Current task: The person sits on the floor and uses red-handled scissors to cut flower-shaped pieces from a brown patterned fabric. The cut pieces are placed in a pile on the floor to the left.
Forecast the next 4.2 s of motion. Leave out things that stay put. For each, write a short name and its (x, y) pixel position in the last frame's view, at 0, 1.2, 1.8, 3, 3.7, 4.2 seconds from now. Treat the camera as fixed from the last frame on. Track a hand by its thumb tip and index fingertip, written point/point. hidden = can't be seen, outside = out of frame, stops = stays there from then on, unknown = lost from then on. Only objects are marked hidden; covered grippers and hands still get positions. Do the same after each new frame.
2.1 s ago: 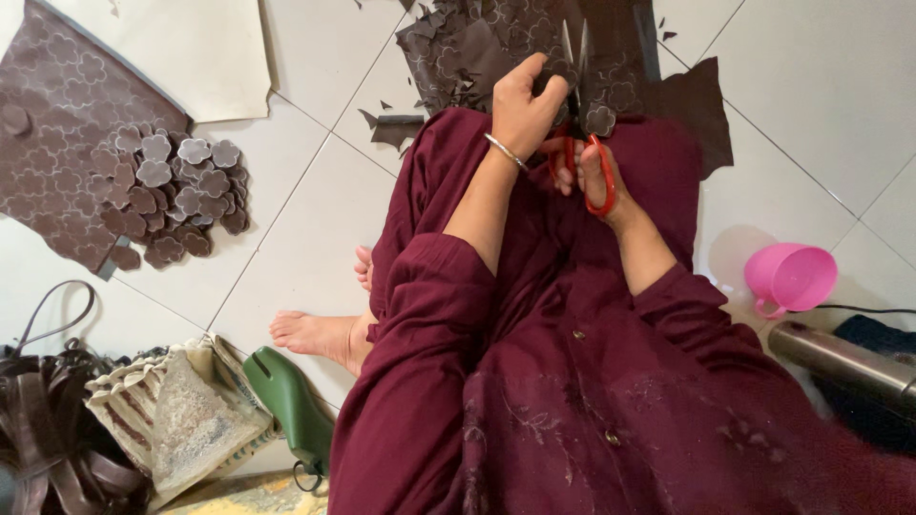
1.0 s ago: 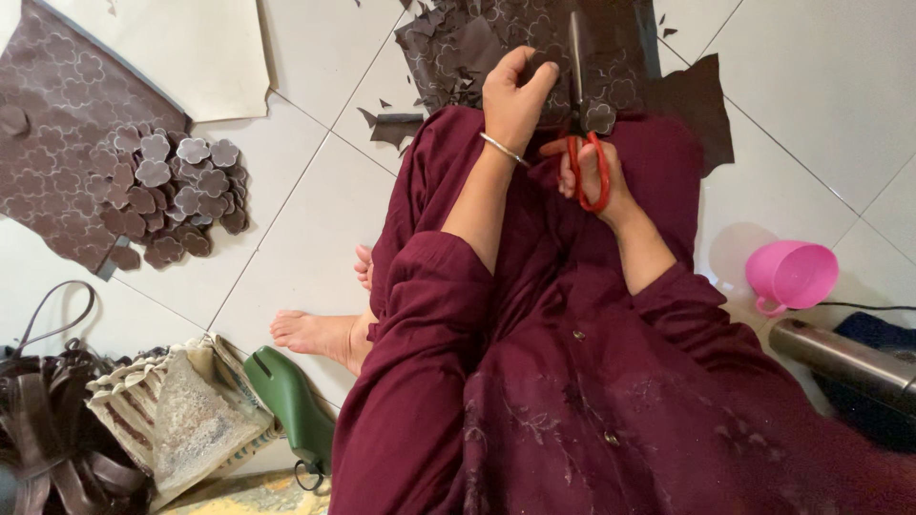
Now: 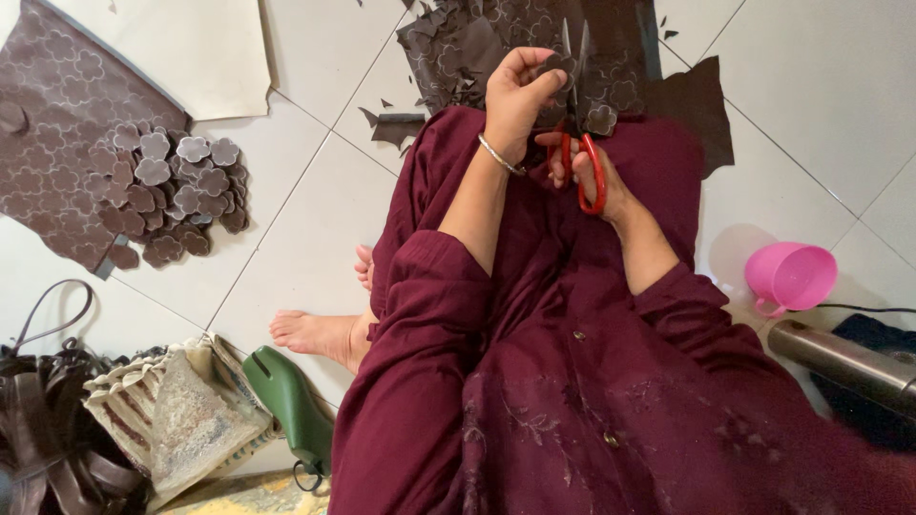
red-handled scissors: (577, 124) (593, 114) (577, 121) (580, 122) (587, 116) (578, 121)
left hand: (561, 72)/(552, 57) (555, 66)/(538, 48) (561, 70)/(546, 41) (562, 75)/(549, 41) (551, 65)/(537, 35) (565, 70)/(554, 40)
right hand: (586, 155)/(537, 139) (609, 138)/(548, 125) (593, 152)/(541, 142) (599, 153)/(550, 160) (600, 146)/(544, 135) (590, 152)/(539, 142)

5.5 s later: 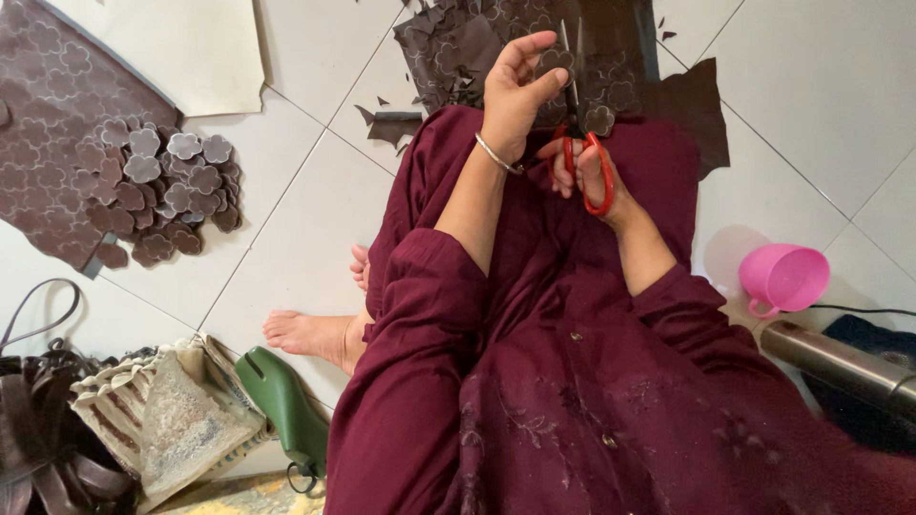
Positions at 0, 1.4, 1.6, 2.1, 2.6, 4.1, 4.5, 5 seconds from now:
red-handled scissors: (577, 123) (610, 114) (605, 115) (607, 113) (586, 121) (570, 120) (581, 120) (578, 118)
brown flower-shaped fabric piece: (554, 64) (343, 51) (191, 142) hidden hidden hidden hidden hidden
brown flower-shaped fabric piece: hidden (533, 82) (533, 82) hidden hidden hidden (550, 78) (559, 60)
left hand: (562, 74)/(552, 37) (348, 49)/(322, 41) (214, 125)/(176, 141) (555, 77)/(551, 50) (535, 74)/(530, 71) (344, 223)/(358, 190) (555, 90)/(538, 55) (560, 68)/(552, 54)
right hand: (602, 154)/(542, 160) (647, 114)/(570, 137) (641, 117)/(567, 139) (643, 114)/(571, 138) (577, 141)/(549, 149) (557, 132)/(534, 144) (568, 140)/(542, 147) (580, 138)/(537, 135)

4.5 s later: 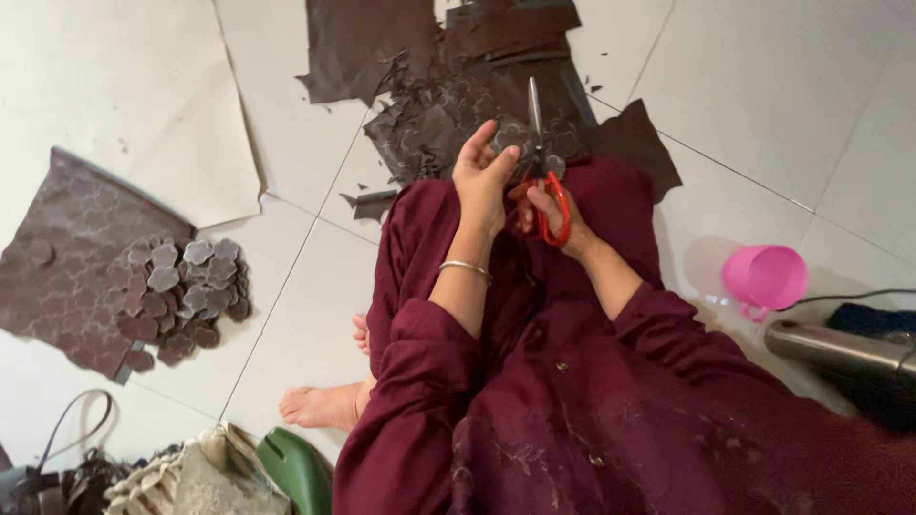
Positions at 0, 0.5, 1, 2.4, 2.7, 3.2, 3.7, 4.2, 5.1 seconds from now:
brown flower-shaped fabric piece: (508, 139) (513, 123) (507, 126) (509, 130) (511, 129) (512, 128) (499, 128) (491, 124) (509, 127)
left hand: (513, 148)/(493, 122) (515, 129)/(506, 119) (515, 128)/(507, 119) (517, 134)/(505, 119) (519, 135)/(508, 120) (519, 135)/(509, 119) (504, 133)/(498, 114) (500, 132)/(487, 106) (519, 136)/(505, 107)
right hand: (534, 188)/(514, 197) (542, 184)/(508, 188) (547, 191)/(507, 192) (564, 190)/(509, 204) (567, 192)/(522, 212) (564, 194)/(532, 214) (558, 199)/(537, 217) (558, 196)/(514, 201) (560, 198)/(514, 206)

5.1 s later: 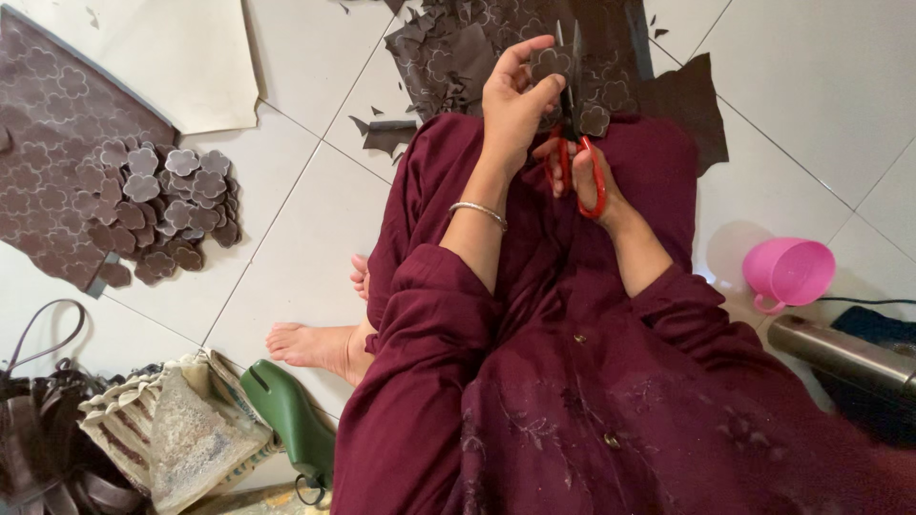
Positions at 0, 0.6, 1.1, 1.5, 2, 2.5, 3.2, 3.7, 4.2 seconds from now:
right hand: (595, 157)/(538, 158) (592, 157)/(552, 167) (586, 155)/(556, 171) (583, 154)/(562, 174) (598, 153)/(542, 163) (594, 156)/(544, 169) (594, 155)/(560, 177) (595, 156)/(540, 169) (593, 154)/(552, 174)

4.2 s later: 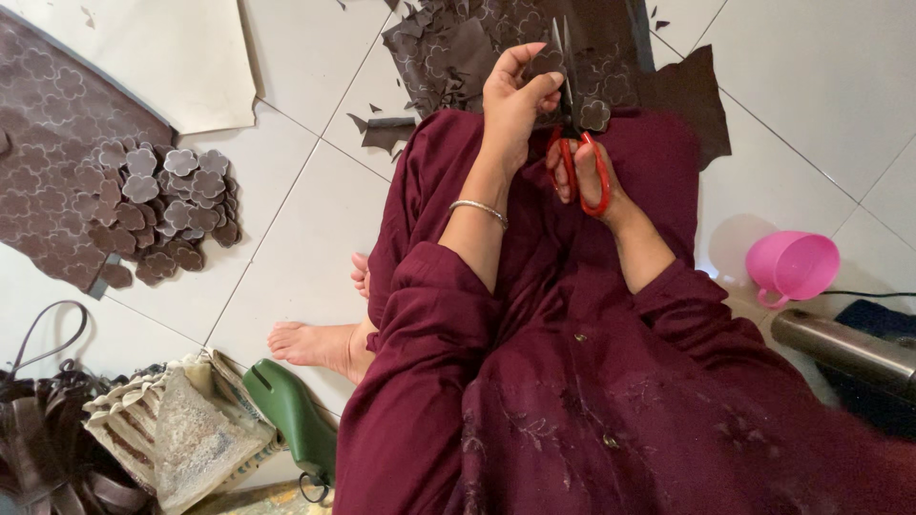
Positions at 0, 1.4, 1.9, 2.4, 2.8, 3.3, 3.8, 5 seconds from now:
left hand: (556, 73)/(546, 47) (550, 71)/(544, 53) (554, 68)/(545, 53) (553, 68)/(543, 50) (554, 68)/(541, 50) (540, 63)/(537, 65) (548, 64)/(544, 65) (554, 68)/(548, 66)
right hand: (594, 148)/(553, 169) (584, 146)/(535, 150) (594, 147)/(547, 168) (589, 149)/(557, 170) (581, 148)/(561, 173) (593, 144)/(540, 147) (583, 148)/(536, 152) (587, 145)/(560, 167)

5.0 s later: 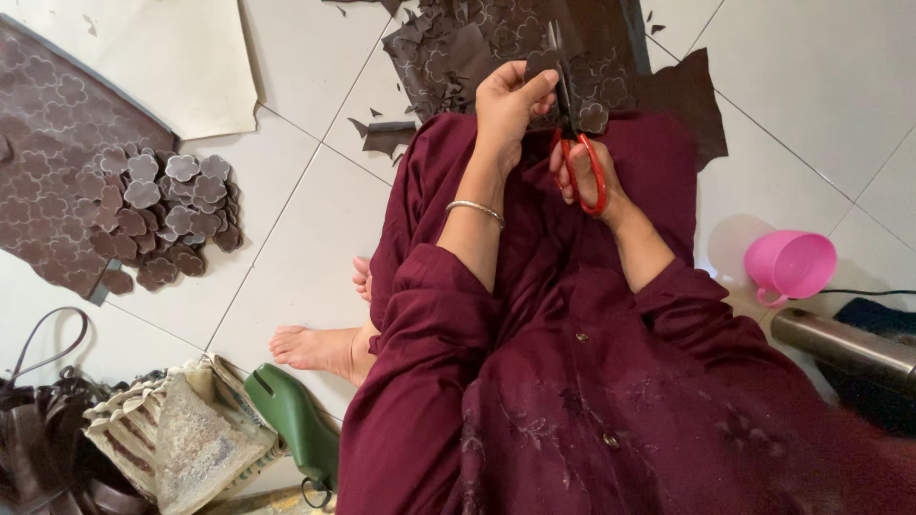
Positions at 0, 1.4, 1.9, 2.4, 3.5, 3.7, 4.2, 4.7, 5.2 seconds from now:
red-handled scissors: (570, 123) (641, 105) (674, 110) (652, 107) (615, 102) (584, 106) (568, 112) stops
brown flower-shaped fabric piece: (541, 66) hidden hidden (21, 334) stops
brown flower-shaped fabric piece: (593, 117) (593, 117) (587, 98) (581, 79) (560, 85) (546, 71) (535, 63) stops
left hand: (552, 72)/(545, 71) (316, 28)/outside (591, 115)/(606, 99) (589, 75)/(582, 71) (550, 81)/(545, 80) (546, 72)/(531, 70) (540, 65)/(527, 60) stops
right hand: (585, 148)/(558, 170) (673, 98)/(623, 124) (702, 104)/(668, 128) (671, 99)/(633, 120) (583, 118)/(582, 131) (567, 133)/(548, 121) (571, 149)/(537, 130) (577, 152)/(535, 134) (585, 155)/(533, 138)

